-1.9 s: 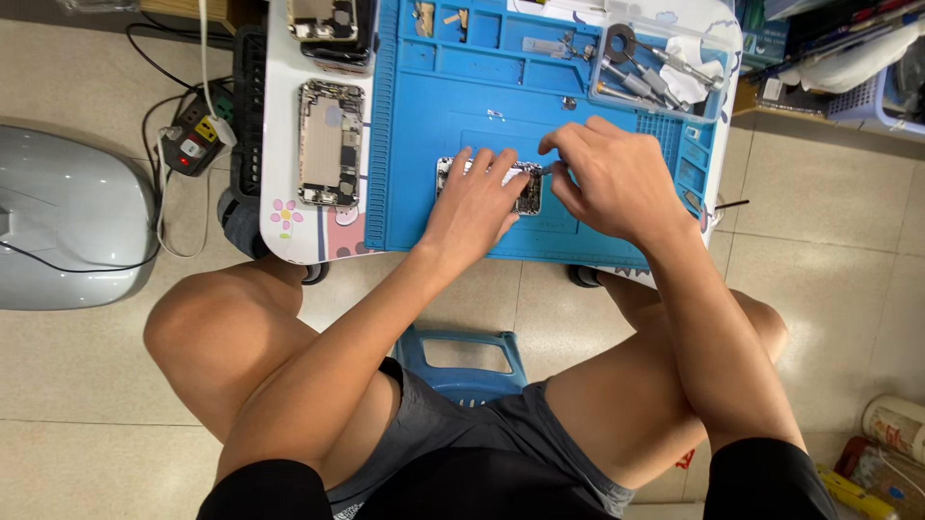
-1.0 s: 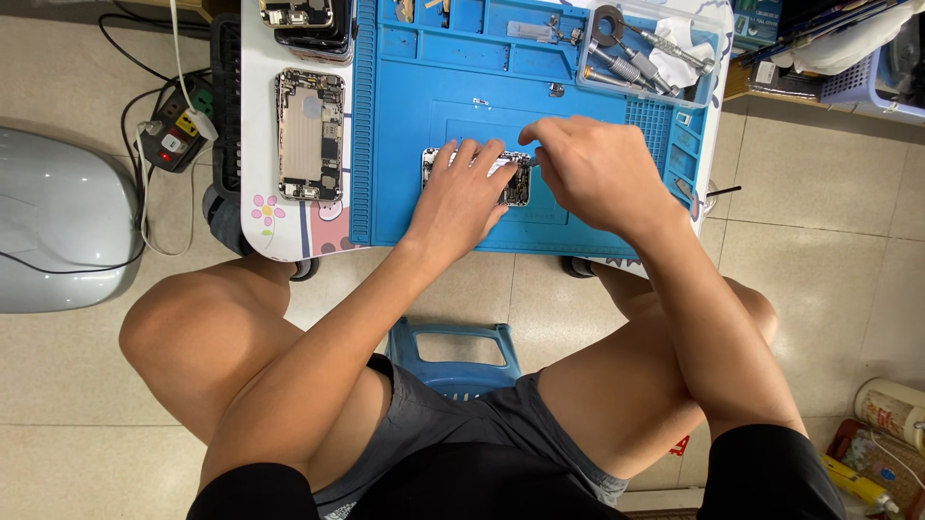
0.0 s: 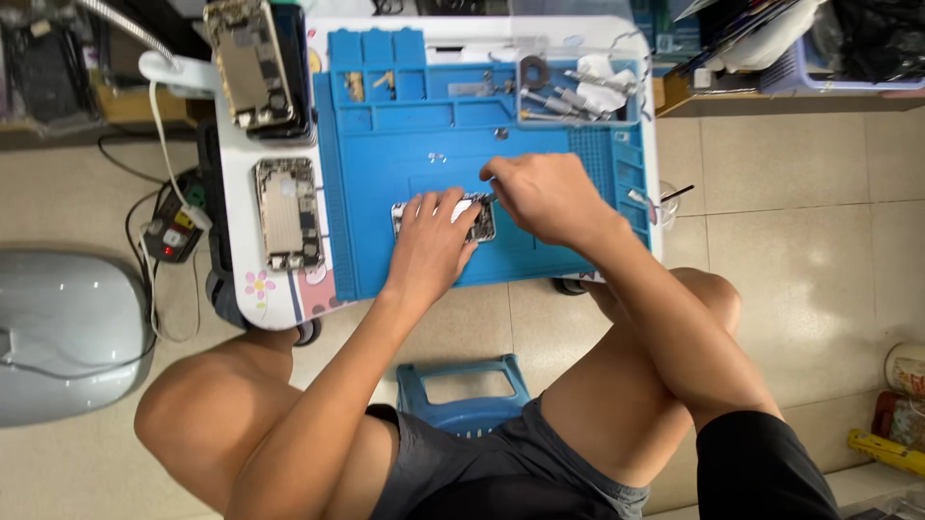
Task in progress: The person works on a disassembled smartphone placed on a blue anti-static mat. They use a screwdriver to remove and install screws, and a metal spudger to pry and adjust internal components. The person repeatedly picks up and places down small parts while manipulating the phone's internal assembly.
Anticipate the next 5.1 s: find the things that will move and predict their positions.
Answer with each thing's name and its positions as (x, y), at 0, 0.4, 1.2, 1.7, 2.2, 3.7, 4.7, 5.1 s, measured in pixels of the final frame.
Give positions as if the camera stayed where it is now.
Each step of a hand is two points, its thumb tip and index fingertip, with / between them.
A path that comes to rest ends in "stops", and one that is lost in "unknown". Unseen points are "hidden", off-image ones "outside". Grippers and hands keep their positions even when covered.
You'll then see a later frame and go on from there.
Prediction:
light blue precision screwdriver: (491, 194) (491, 190) (489, 196) hidden hidden (637, 131) (623, 170) (614, 167)
right hand: (500, 184)/(500, 181) (499, 181)/(501, 180) (482, 179)/(495, 184) (486, 193)/(492, 190) (493, 183)/(496, 186) (632, 131)/(643, 128) (616, 186)/(630, 168) (603, 183)/(630, 163)

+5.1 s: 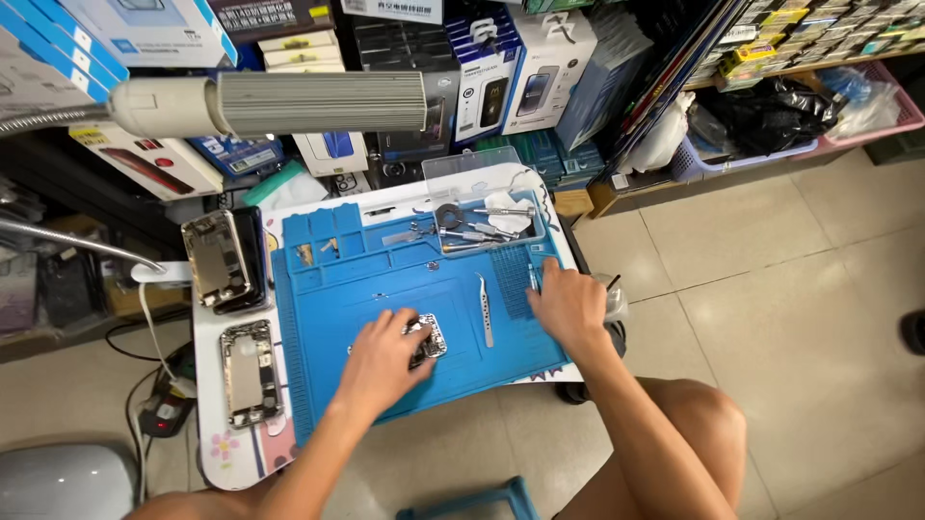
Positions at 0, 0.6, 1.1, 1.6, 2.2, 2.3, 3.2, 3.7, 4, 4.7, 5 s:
opened silver smartphone chassis: (403, 342) (397, 347) (397, 350) (401, 355) (411, 354) (411, 354) (409, 358) (415, 360) (409, 364) (417, 362) (417, 361)
light blue precision screwdriver: (533, 279) (509, 280) (488, 282) (492, 278) (496, 274) (513, 272) (542, 252) (538, 237) (530, 265) stops
curved metal tweezers: (486, 312) (476, 317) (411, 299) (453, 283) (516, 282) (532, 268) (553, 258) (526, 238) (415, 280) (392, 293) (391, 297)
left hand: (431, 361)/(428, 334) (424, 363)/(422, 330) (424, 368)/(417, 330) (423, 376)/(411, 331) (396, 353)/(396, 323) (396, 355)/(389, 326) (401, 356)/(380, 320) (417, 368)/(393, 328) (413, 376)/(396, 344) (420, 373)/(400, 339) (421, 372)/(400, 338)
right hand: (531, 293)/(551, 272) (473, 307)/(488, 313) (414, 309)/(410, 286) (452, 291)/(452, 285) (508, 285)/(515, 286) (527, 283)/(533, 284) (544, 264)/(549, 259) (515, 238)/(525, 225) (429, 282)/(415, 277) (398, 295)/(390, 288) (399, 299)/(390, 294)

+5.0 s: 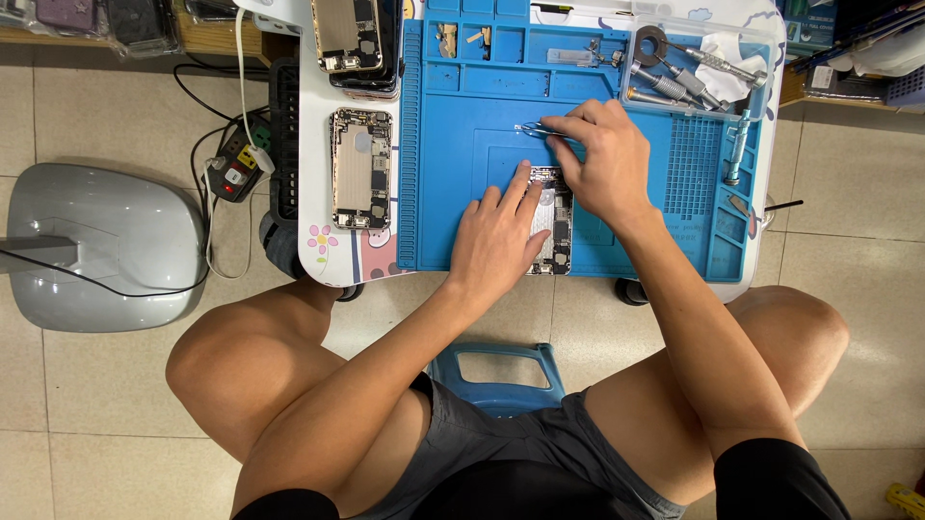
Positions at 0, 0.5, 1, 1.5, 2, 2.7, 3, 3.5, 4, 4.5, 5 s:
curved metal tweezers: (555, 133) (555, 135) (561, 188) (566, 196) (568, 192) (582, 197) (581, 198) (575, 196) (568, 195) (561, 204) (566, 186)
tiny metal bracket: (522, 129) (523, 129) (542, 180) (543, 182) (543, 181) (546, 183) (546, 183) (545, 182) (544, 181) (542, 182) hidden
right hand: (552, 139)/(544, 127) (555, 137)/(544, 130) (569, 180)/(562, 185) (568, 184)/(559, 194) (569, 186)/(558, 194) (574, 185)/(567, 189) (577, 187)/(567, 185) (574, 184)/(565, 183) (573, 180)/(563, 181) (569, 183)/(564, 184) (571, 179)/(565, 169)

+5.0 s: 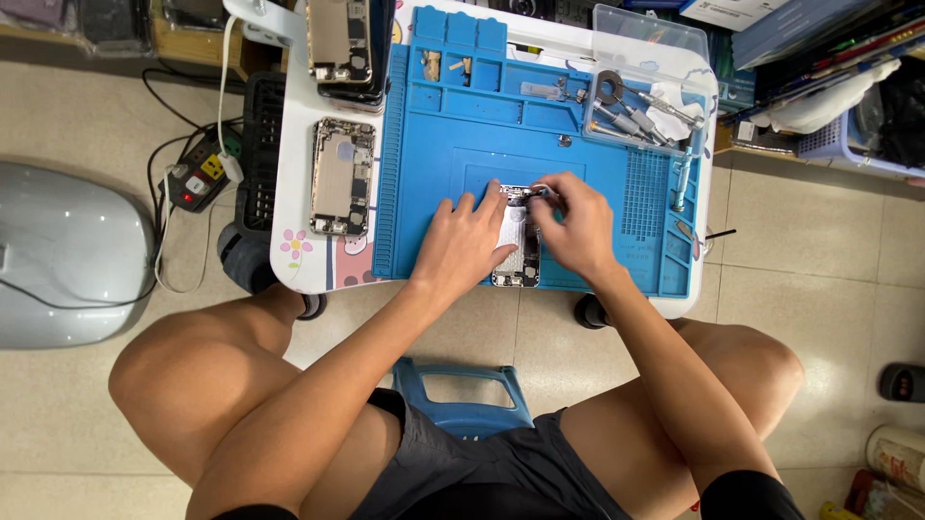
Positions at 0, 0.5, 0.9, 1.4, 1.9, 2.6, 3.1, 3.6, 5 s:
light blue precision screwdriver: (682, 179) (682, 179) (682, 179) (682, 179) (682, 179) (682, 179) (675, 174) (643, 196) (609, 169)
curved metal tweezers: (541, 194) (539, 195) (540, 198) (551, 195) (669, 134) (666, 227) (658, 245) stops
left hand: (513, 248)/(501, 196) (512, 250)/(499, 197) (491, 235)/(484, 177) (489, 216)/(474, 152) (503, 159)/(501, 153) (509, 149)/(504, 147) (513, 160)/(519, 177) (487, 194)/(493, 218) (514, 179)/(521, 189)
right hand: (538, 200)/(534, 190) (518, 203)/(515, 194) (516, 206)/(513, 194) (518, 208)/(518, 187) (622, 163)/(593, 162) (622, 215)/(639, 196) (666, 188)/(682, 191) (629, 192)/(623, 187) (599, 156)/(583, 165)

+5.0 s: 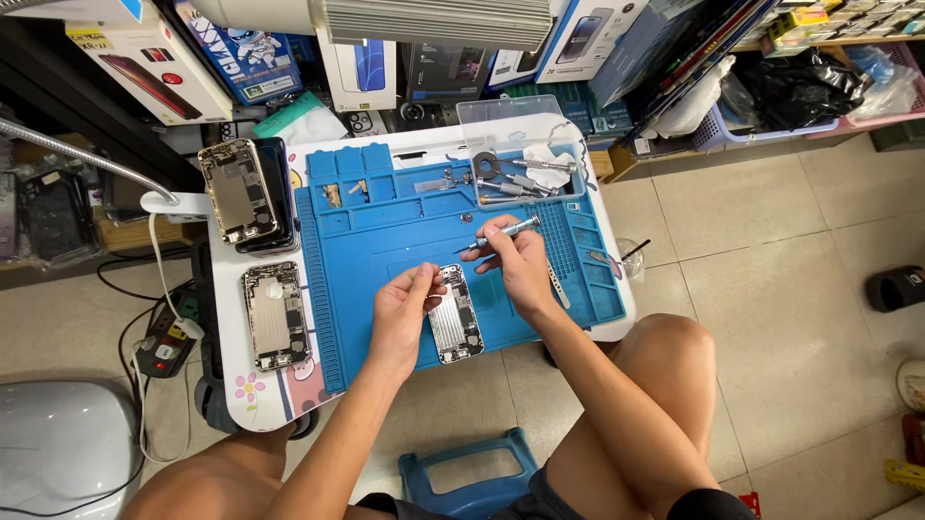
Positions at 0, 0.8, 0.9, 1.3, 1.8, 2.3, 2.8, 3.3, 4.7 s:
light blue precision screwdriver: (500, 234) (502, 259) (504, 260) (504, 265) (500, 270) (499, 268) (499, 267) (516, 242) (458, 257)
left hand: (427, 266)/(439, 271) (431, 267)/(450, 267) (432, 269)/(450, 269) (434, 275)/(452, 275) (438, 278)/(452, 277) (437, 276)/(454, 274) (436, 277)/(453, 272) (426, 294)/(423, 285) (424, 278)/(425, 283)
right hand: (487, 226)/(479, 237) (469, 260)/(469, 261) (470, 261)/(470, 262) (472, 265)/(473, 266) (467, 273)/(471, 272) (465, 271)/(469, 272) (467, 269)/(470, 271) (487, 241)/(488, 244) (439, 259)/(445, 265)

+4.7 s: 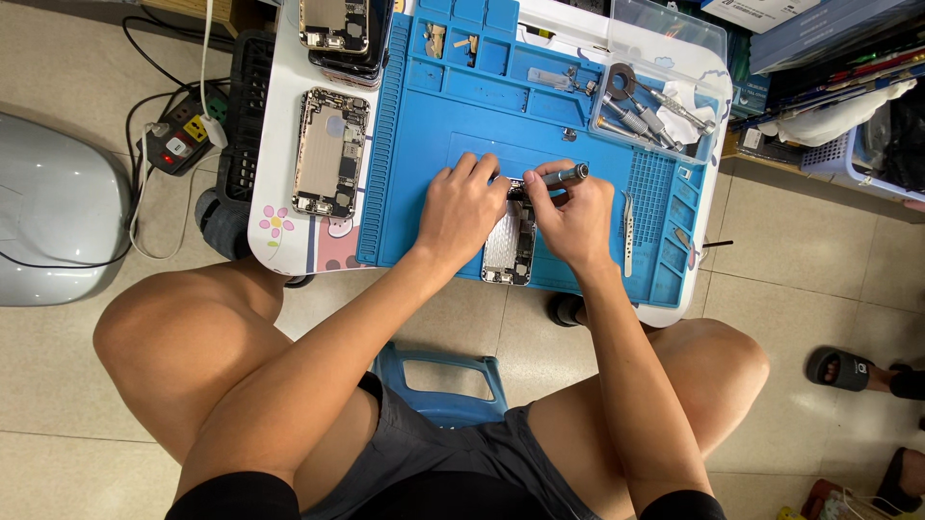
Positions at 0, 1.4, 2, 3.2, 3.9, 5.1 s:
light blue precision screwdriver: (556, 178) (549, 171) (530, 174) (525, 178) hidden (594, 156)
left hand: (499, 185)/(499, 191) (494, 190)/(493, 199) (496, 196)/(492, 203) (498, 199)/(495, 197) (497, 204)/(501, 197) (495, 217)/(496, 195)
right hand: (532, 172)/(534, 181) (518, 172)/(546, 155) (535, 168)/(527, 156) (524, 170)/(520, 164) (536, 174)/(537, 179) (585, 143)/(571, 150)

